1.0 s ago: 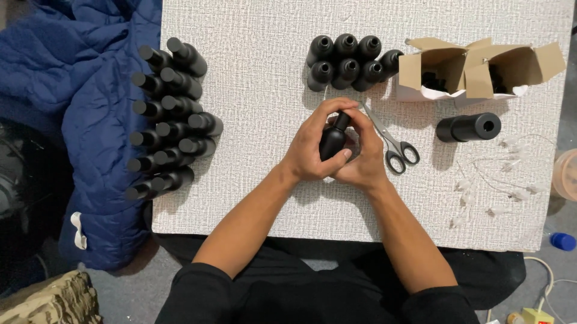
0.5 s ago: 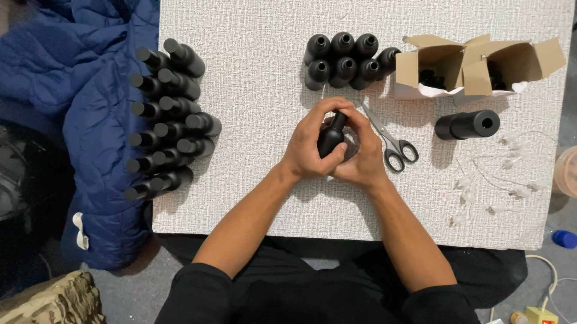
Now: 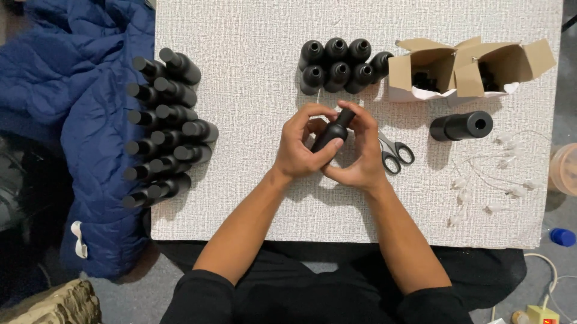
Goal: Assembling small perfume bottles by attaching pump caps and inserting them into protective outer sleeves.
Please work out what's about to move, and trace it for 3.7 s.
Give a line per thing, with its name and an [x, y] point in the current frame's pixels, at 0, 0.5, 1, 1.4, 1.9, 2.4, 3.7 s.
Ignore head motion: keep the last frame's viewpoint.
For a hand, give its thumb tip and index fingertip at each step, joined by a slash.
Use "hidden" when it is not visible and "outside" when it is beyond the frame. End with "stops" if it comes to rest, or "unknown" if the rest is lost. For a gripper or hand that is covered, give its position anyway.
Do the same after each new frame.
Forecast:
small black perfume bottle with cap: [334, 132] [325, 125] [325, 121] [324, 132] [324, 121] [326, 127] [326, 120]
left hand: [342, 137]/[337, 112] [341, 136]/[326, 110] [337, 135]/[326, 111] [331, 127]/[327, 116] [336, 131]/[327, 107] [331, 124]/[331, 108] [339, 134]/[329, 107]
right hand: [315, 157]/[352, 104] [353, 124]/[360, 108] [357, 124]/[355, 110] [358, 126]/[352, 121] [353, 126]/[352, 115] [359, 128]/[350, 117] [353, 123]/[353, 110]

